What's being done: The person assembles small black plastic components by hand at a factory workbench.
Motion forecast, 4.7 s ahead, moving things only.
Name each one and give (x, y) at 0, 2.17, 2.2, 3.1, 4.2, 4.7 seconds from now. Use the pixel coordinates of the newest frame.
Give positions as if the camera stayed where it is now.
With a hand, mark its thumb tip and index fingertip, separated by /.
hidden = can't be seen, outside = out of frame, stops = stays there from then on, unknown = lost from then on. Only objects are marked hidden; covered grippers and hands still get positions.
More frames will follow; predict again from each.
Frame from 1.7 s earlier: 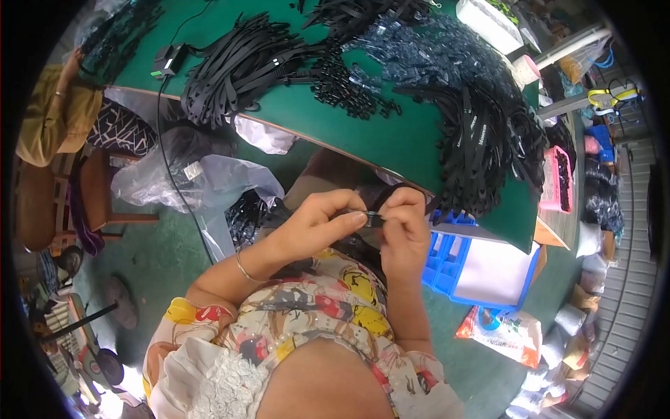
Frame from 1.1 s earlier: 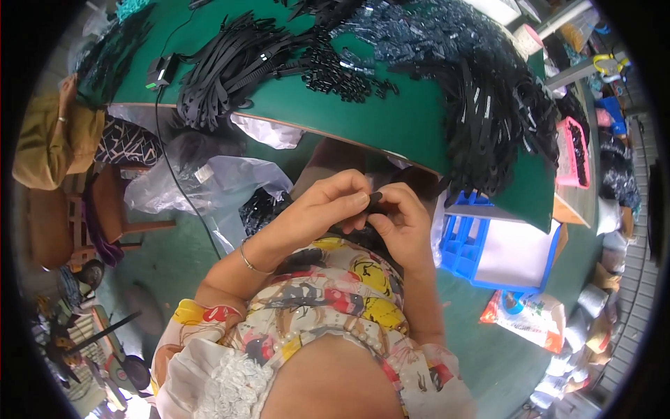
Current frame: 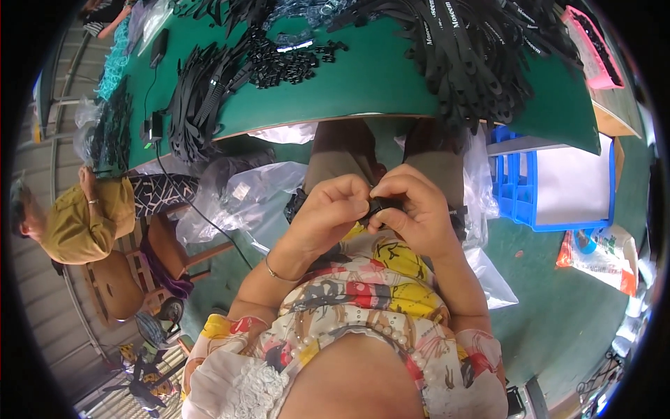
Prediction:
black rubber strap: (381, 205) (406, 207) (407, 204) hidden hidden hidden
black strap with white logo: hidden hidden hidden (433, 17) (417, 20) (404, 46)
black rubber strap: hidden hidden hidden hidden (191, 70) (355, 122)
left hand: (363, 202)/(364, 203) (341, 211)/(352, 206) (336, 209)/(347, 199) (276, 157)/(272, 152) (190, 69)/(186, 69) (336, 134)/(341, 129)
right hand: (377, 216)/(380, 195) (388, 218)/(389, 197) (396, 213)/(398, 193) (434, 27)/(444, 16) (393, 29)/(374, 55) (377, 48)/(348, 50)

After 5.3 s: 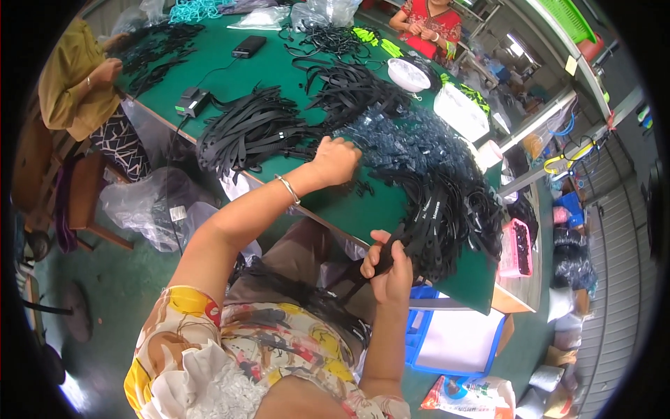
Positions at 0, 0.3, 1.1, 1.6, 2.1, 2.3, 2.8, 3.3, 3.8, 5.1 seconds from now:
black strap with white logo: (389, 249) (407, 250) (367, 276) (375, 262) (377, 275) (373, 274) (365, 268) (373, 264) (380, 282) hidden
black rubber strap: (354, 274) (358, 269) (345, 283) hidden hidden hidden hidden hidden hidden (339, 268)
translucent gray plastic buckle: hidden (363, 197) (357, 245) (353, 250) (342, 257) (342, 260) hidden hidden hidden (316, 238)
left hand: (353, 165)/(350, 161) (356, 186)/(363, 200) (347, 232)/(351, 250) (347, 248)/(350, 245) (343, 244)/(341, 250) (338, 246)/(336, 256) (337, 248)/(341, 257) (341, 265)/(338, 266) (345, 270)/(338, 282) (306, 218)/(314, 224)
right hand: (396, 242)/(378, 234) (383, 239)/(376, 225) (353, 258)/(364, 247) (378, 257)/(367, 258) (345, 264)/(351, 252) (351, 269)/(350, 257) (383, 255)/(374, 250) (346, 263)/(346, 274) (360, 278)/(355, 294) (325, 272)/(332, 257)

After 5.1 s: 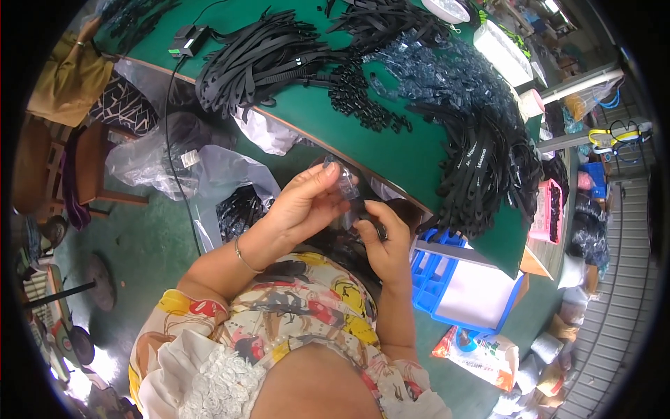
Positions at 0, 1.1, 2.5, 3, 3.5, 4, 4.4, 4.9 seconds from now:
black rubber strap: (371, 221) (378, 213) (366, 220) (366, 225) (366, 225) (366, 215) (355, 222) (373, 223)
translucent gray plastic buckle: (344, 185) (370, 207) (360, 221) (359, 218) (362, 219) (361, 203) (350, 205) (356, 210)
left hand: (332, 161)/(341, 168) (361, 203)/(351, 229) (348, 212)/(341, 240) (348, 206)/(336, 236) (349, 207)/(339, 238) (356, 201)/(355, 209) (338, 194)/(348, 211) (351, 208)/(354, 211)
right hand: (354, 225)/(362, 207) (385, 217)/(373, 214) (373, 220)/(366, 219) (373, 221)/(367, 220) (373, 221)/(367, 220) (373, 213)/(370, 211) (364, 216)/(358, 215) (366, 214)/(373, 207)

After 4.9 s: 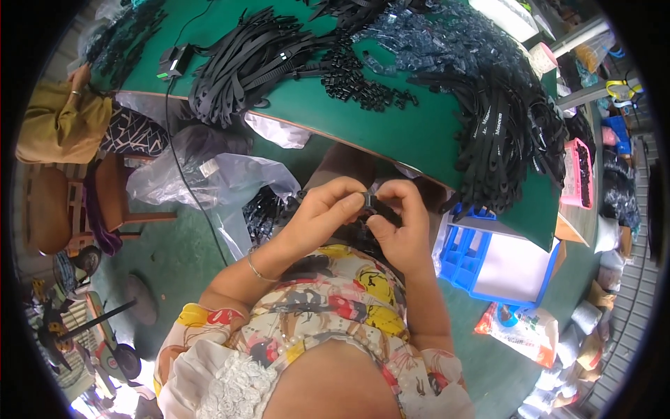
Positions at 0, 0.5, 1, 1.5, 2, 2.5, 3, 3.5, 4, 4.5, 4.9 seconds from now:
black rubber strap: (385, 212) (380, 208) (371, 214) (380, 205) (379, 241) (394, 248) (403, 228) (426, 254) (402, 253) hidden hidden
translucent gray plastic buckle: (366, 200) (365, 206) hidden hidden hidden hidden (379, 228) (390, 242) (365, 234) hidden hidden
black strap with white logo: hidden hidden hidden hidden hidden hidden hidden hidden hidden (496, 119) (549, 82)
left hand: (360, 198)/(366, 200) (363, 202)/(374, 201) (358, 199)/(359, 211) (366, 209)/(368, 213) (376, 240)/(369, 250) (371, 238)/(370, 257) (373, 230)/(383, 235) (333, 235)/(343, 223) (311, 222)/(315, 205) (308, 150)/(309, 140) (263, 46)/(255, 44)
right hand: (377, 202)/(384, 194) (381, 211)/(386, 201) (371, 220)/(375, 205) (388, 206)/(396, 200) (381, 238)/(381, 249) (420, 247)/(408, 267) (389, 240)/(398, 220) (417, 260)/(426, 246) (479, 149)/(486, 143) (502, 95)/(505, 91) (551, 98)/(543, 87)

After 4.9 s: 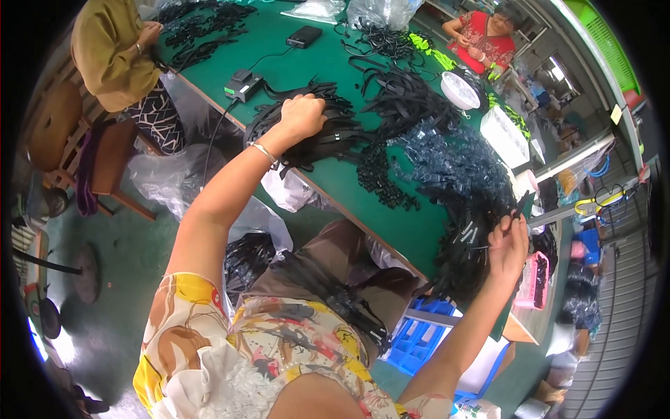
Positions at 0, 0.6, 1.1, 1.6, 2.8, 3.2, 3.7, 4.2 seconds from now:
black strap with white logo: (520, 209) (414, 261) (446, 273) (442, 290) (413, 293) (413, 295) (394, 291) (408, 306)
black rubber strap: (309, 113) (385, 118) (408, 215) (419, 293) hidden hidden hidden hidden
left hand: (322, 117)/(317, 112) (379, 123)/(376, 124) (406, 211)/(408, 203) (410, 170)/(407, 165) (378, 256)/(380, 275) (377, 256)/(380, 276) (379, 269)/(374, 275) (373, 275)/(369, 274)
right hand: (518, 221)/(515, 212) (435, 234)/(407, 225) (449, 265)/(438, 251) (432, 275)/(419, 266) (390, 282)/(378, 287) (393, 284)/(380, 290) (382, 283)/(393, 278) (394, 299)/(384, 304)

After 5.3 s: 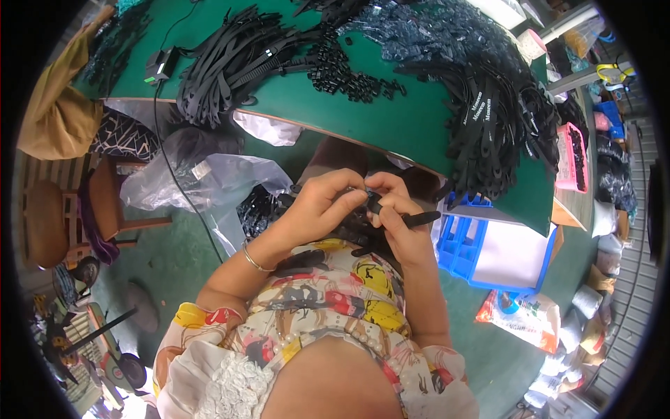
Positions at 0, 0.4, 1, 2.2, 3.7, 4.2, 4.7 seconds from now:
black strap with white logo: (410, 220) (376, 206) (397, 226) (423, 244) hidden hidden hidden
black rubber strap: hidden hidden hidden hidden (384, 216) (389, 203) (383, 212)
translucent gray plastic buckle: (371, 201) hidden hidden hidden (348, 172) (374, 188) (376, 203)
left hand: (360, 196)/(359, 192) (367, 197)/(375, 202) (362, 213)/(354, 218) (363, 235)/(359, 251) (341, 156)/(353, 159) (367, 194)/(372, 205) (362, 195)/(362, 220)
right hand: (383, 212)/(377, 223) (367, 222)/(375, 201) (363, 226)/(371, 208) (394, 246)/(389, 262) (381, 209)/(386, 189) (394, 208)/(390, 205) (386, 207)/(376, 206)

